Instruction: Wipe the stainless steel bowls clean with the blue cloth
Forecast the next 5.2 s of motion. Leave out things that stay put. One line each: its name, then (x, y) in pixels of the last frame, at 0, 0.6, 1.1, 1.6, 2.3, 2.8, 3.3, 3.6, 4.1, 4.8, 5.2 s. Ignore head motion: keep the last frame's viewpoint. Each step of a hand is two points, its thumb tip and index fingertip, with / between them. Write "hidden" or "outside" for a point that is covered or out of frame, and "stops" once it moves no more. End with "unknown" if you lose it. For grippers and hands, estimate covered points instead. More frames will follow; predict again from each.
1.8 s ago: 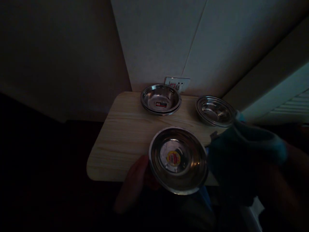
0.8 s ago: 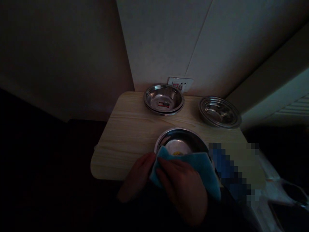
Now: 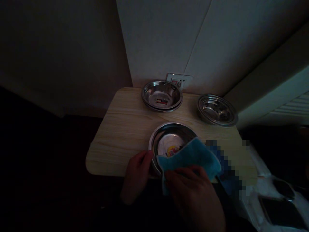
blue cloth: (191, 162) (185, 161) (185, 163) (184, 163) (187, 158) (188, 159) (186, 159) (199, 155) (245, 169) (199, 165) (194, 165)
left hand: (153, 150)/(154, 162) (152, 149)/(153, 160) (152, 150)/(153, 161) (153, 149)/(152, 159) (153, 147)/(153, 158) (153, 146)/(154, 157) (152, 144)/(152, 157) (152, 143)/(153, 155) (154, 158)/(154, 167) (155, 151)/(154, 157) (153, 151)/(152, 158)
right hand: (169, 176)/(163, 181) (161, 172)/(156, 173) (158, 172)/(155, 174) (159, 170)/(154, 170) (168, 183)/(159, 174) (163, 177)/(156, 172) (169, 184)/(160, 177) (211, 185)/(200, 180) (262, 190)/(259, 171) (181, 180)/(175, 179) (173, 177)/(170, 179)

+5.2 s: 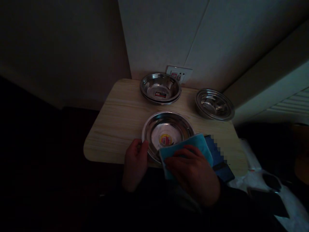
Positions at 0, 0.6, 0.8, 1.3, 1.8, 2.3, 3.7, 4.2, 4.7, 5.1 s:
blue cloth: (187, 153) (185, 157) (184, 155) (187, 150) (189, 151) (189, 152) (193, 153) (182, 153) (184, 151) (185, 149)
left hand: (149, 140)/(148, 147) (152, 141)/(150, 149) (150, 142)/(149, 149) (149, 141)/(148, 148) (148, 141)/(148, 148) (149, 139)/(148, 145) (147, 145)/(148, 153) stops
right hand: (166, 164)/(163, 166) (162, 160)/(159, 163) (161, 161)/(159, 164) (166, 165)/(164, 167) (168, 166)/(167, 168) (176, 167)/(172, 167) (179, 165)/(173, 163) (161, 164)/(159, 166) (165, 165)/(162, 166) (167, 163)/(164, 165)

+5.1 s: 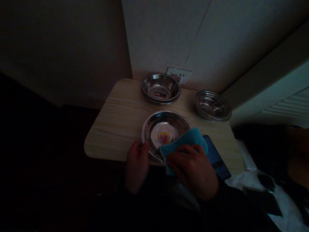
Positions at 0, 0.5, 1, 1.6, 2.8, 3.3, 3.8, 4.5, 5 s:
blue cloth: (184, 148) (185, 146) (182, 146) (185, 147) (186, 145) (203, 152) (190, 155) (177, 149) (175, 148)
right hand: (166, 161)/(163, 162) (167, 159)/(164, 161) (161, 157)/(159, 160) (167, 159)/(164, 161) (175, 159)/(172, 161) (218, 146)/(204, 144) (177, 165)/(171, 162) (155, 154)/(156, 159) (153, 152)/(153, 157)

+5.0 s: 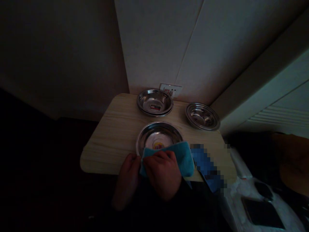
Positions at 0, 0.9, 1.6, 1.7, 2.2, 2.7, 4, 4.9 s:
blue cloth: (169, 159) (191, 160) (174, 155) (173, 155) (169, 156) (171, 159) (177, 155) (176, 157)
right hand: (148, 164)/(148, 168) (197, 165)/(191, 158) (160, 168)/(157, 170) (158, 168)/(154, 170) (151, 168)/(149, 170) (150, 170)/(148, 171) (172, 171)/(167, 170) (162, 174)/(158, 174)

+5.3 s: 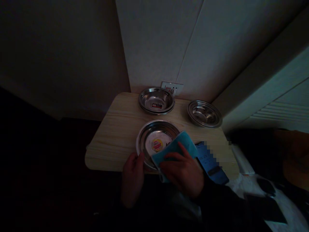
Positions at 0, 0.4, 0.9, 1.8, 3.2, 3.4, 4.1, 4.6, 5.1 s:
blue cloth: (176, 153) (175, 152) (176, 149) (173, 150) (173, 148) (173, 150) (171, 149) (194, 146) (208, 154)
left hand: (143, 151)/(144, 159) (143, 151)/(144, 159) (143, 149)/(144, 156) (142, 148)/(143, 157) (140, 147)/(142, 155) (140, 148)/(142, 155) (141, 149)/(143, 154) (141, 148)/(143, 160) (140, 147)/(139, 147)
right hand: (164, 168)/(160, 169) (164, 168)/(159, 169) (168, 168)/(163, 167) (166, 167)/(161, 168) (167, 167)/(161, 167) (164, 167)/(159, 167) (154, 164)/(150, 166) (206, 143)/(200, 143) (225, 148)/(218, 148)

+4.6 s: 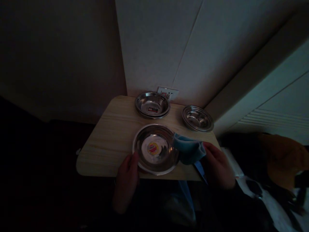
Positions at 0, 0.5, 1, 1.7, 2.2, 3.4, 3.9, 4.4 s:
blue cloth: (189, 150) (202, 157) (170, 164) (166, 158) (179, 147) (171, 149) (170, 149) (168, 153)
left hand: (137, 152)/(139, 164) (137, 151)/(135, 151) (137, 156)/(137, 151) (136, 152)/(135, 150) (132, 149)/(130, 148) (141, 153)/(142, 150) (140, 153)/(141, 153) (140, 153)/(142, 153)
right hand: (200, 146)/(195, 147) (217, 151)/(211, 151) (149, 169)/(144, 170) (147, 174)/(142, 174) (183, 158)/(179, 154) (160, 166)/(157, 168) (158, 167)/(154, 170) (155, 170)/(154, 172)

